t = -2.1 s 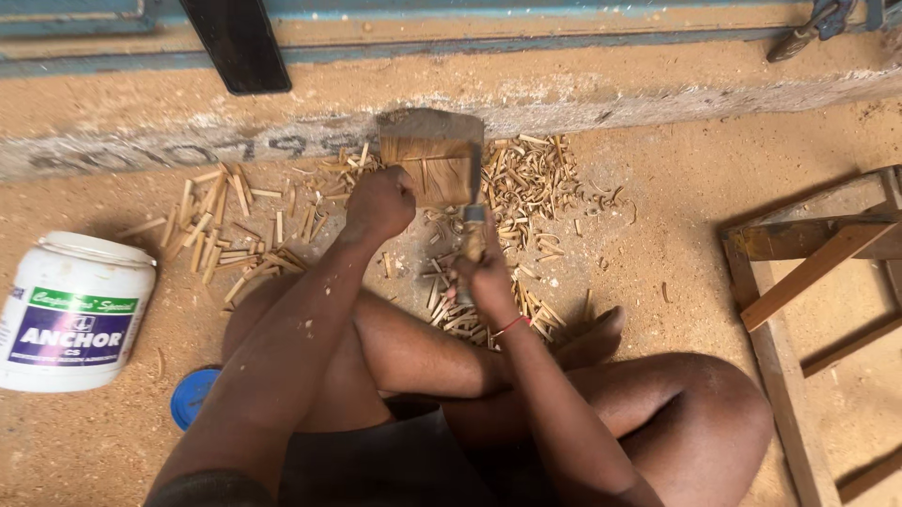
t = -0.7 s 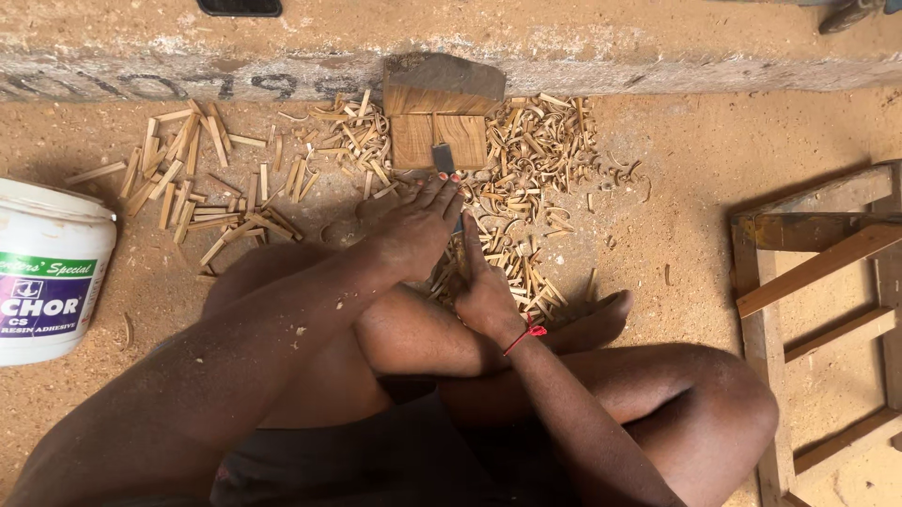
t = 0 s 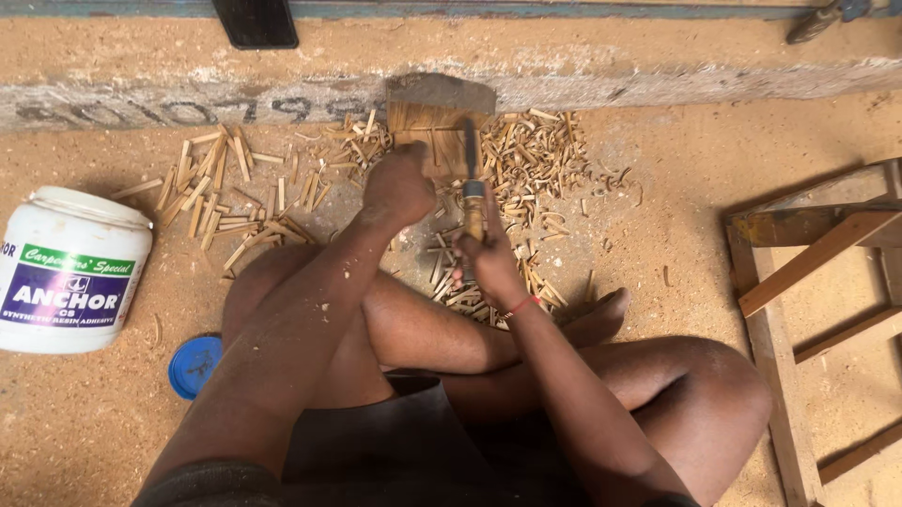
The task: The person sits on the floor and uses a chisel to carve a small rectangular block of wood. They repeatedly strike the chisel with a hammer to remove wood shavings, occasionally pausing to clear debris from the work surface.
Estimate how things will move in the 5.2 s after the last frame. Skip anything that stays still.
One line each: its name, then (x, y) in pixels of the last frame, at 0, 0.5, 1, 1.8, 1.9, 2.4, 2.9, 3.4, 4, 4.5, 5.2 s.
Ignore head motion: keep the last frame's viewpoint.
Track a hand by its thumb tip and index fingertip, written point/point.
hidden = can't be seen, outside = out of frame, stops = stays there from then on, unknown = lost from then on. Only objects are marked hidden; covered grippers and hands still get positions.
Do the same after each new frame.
wooden-handled chisel: (474, 189) (467, 231) (448, 202) (580, 213) (591, 206) (597, 208) (571, 213) (565, 214) (541, 230) (485, 240) (460, 234)
small wooden peg: (434, 146) (434, 146) (441, 163) (453, 190) (455, 194) hidden hidden hidden hidden hidden hidden
left hand: (434, 193)/(426, 156) (418, 197)/(445, 166) (429, 234)/(452, 172) (444, 179)/(442, 146) (458, 205)/(467, 176) (412, 174)/(414, 160) (190, 161)/(190, 167) (226, 184)/(212, 175) (419, 165)/(414, 161) (437, 153)/(419, 152) (441, 154)/(426, 151)
right hand: (459, 243)/(489, 183) (466, 285)/(485, 222) (444, 257)/(467, 195) (557, 269)/(598, 208) (567, 267)/(611, 206) (576, 271)/(617, 199) (552, 274)/(589, 204) (545, 274)/(582, 211) (521, 286)/(561, 221) (485, 296)/(500, 231) (464, 288)/(475, 224)

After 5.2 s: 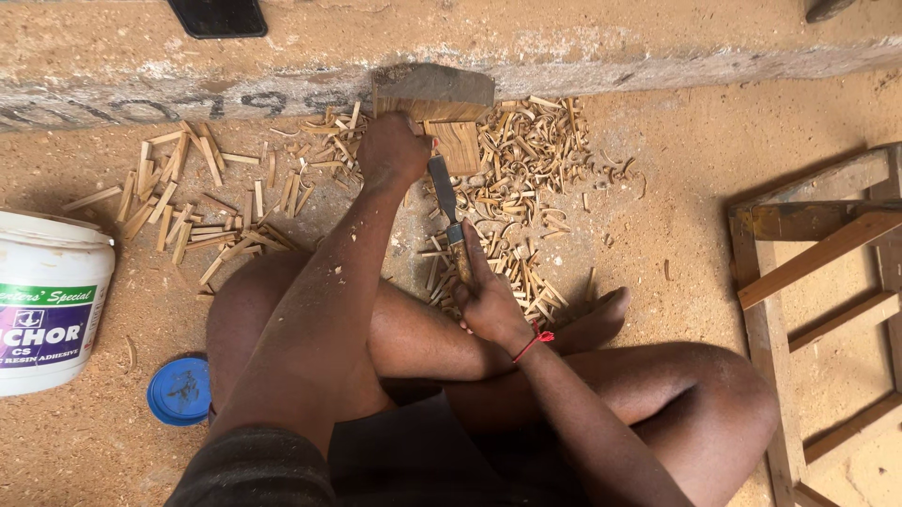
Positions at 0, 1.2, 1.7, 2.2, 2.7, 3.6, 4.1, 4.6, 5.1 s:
wooden-handled chisel: (455, 232) (494, 183) (507, 219) (458, 237) (450, 210) (474, 223) (454, 226) (438, 188) (596, 183)
left hand: (432, 143)/(415, 139) (413, 164)/(405, 151) (430, 145)/(414, 141) (430, 146)/(416, 140) (427, 264)/(446, 192) (444, 255)/(471, 195) (435, 277)/(453, 199) (425, 236)/(441, 153) (433, 151)/(404, 117)
right hand: (460, 290)/(470, 221) (479, 234)/(507, 180) (498, 280)/(527, 211) (457, 292)/(474, 225) (450, 277)/(471, 211) (472, 283)/(492, 214) (455, 287)/(476, 220) (441, 248)/(455, 182) (577, 242)/(607, 180)

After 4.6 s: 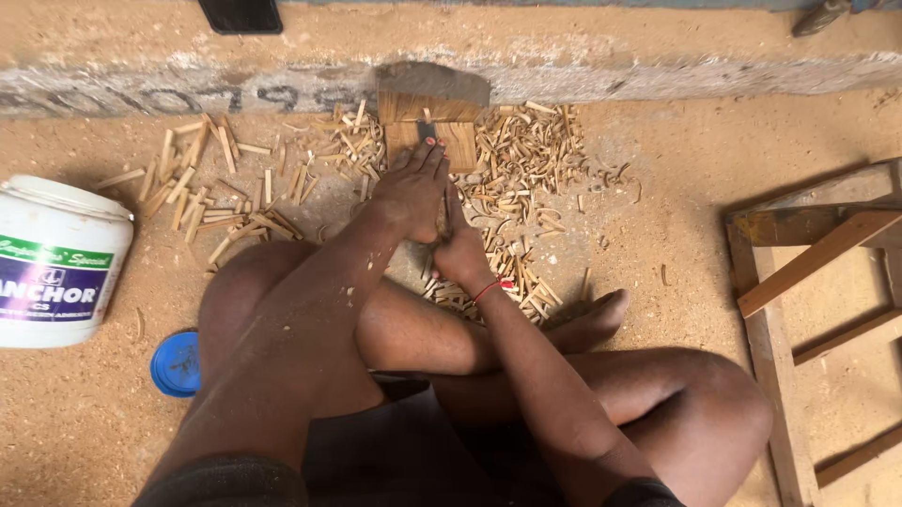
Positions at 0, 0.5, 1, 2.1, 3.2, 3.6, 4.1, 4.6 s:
wooden-handled chisel: (438, 187) (585, 180) (622, 197) (591, 205) (572, 208) (556, 223) (470, 234) (454, 233)
small wooden peg: hidden hidden hidden hidden (323, 137) (377, 137) (428, 137) (430, 137)
left hand: (424, 232)/(442, 155) (435, 154)/(409, 122) (479, 251)/(481, 224) (192, 152)/(189, 153) (326, 163)/(324, 152) (432, 156)/(411, 150) (433, 148)/(417, 148) (430, 177)/(434, 167)
right hand: (440, 245)/(455, 183) (565, 234)/(597, 178) (598, 258)/(639, 197) (569, 256)/(606, 195) (552, 263)/(590, 199) (536, 278)/(576, 214) (468, 286)/(486, 225) (455, 285)/(471, 221)

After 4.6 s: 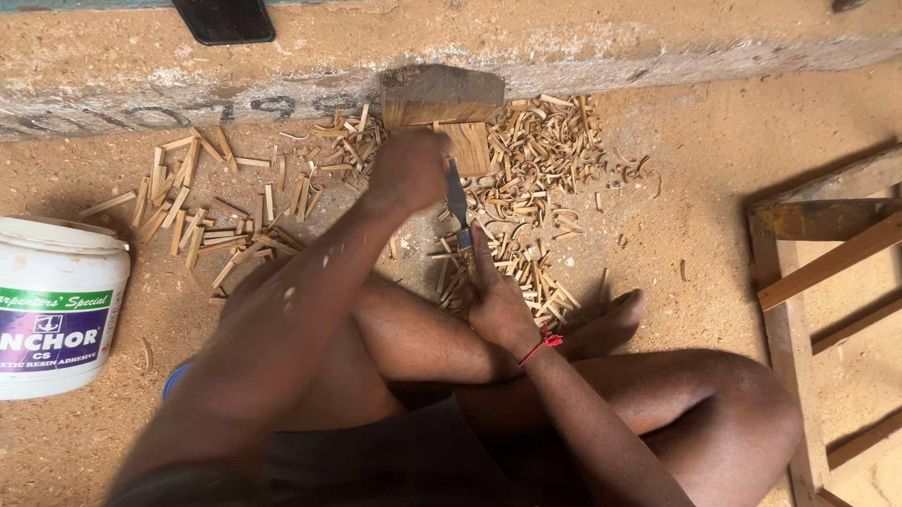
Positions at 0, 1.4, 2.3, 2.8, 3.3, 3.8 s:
wooden-handled chisel: (465, 237) (475, 223) (466, 237) (457, 224) (457, 197) (586, 224)
left hand: (437, 177)/(441, 165) (429, 209)/(427, 207) (432, 144)/(420, 141) (434, 249)/(458, 196) (428, 206)/(448, 151) (440, 156)/(421, 145)
right hand: (469, 291)/(482, 223) (473, 271)/(499, 206) (465, 287)/(485, 223) (455, 280)/(477, 216) (452, 241)/(478, 180) (572, 289)/(603, 211)

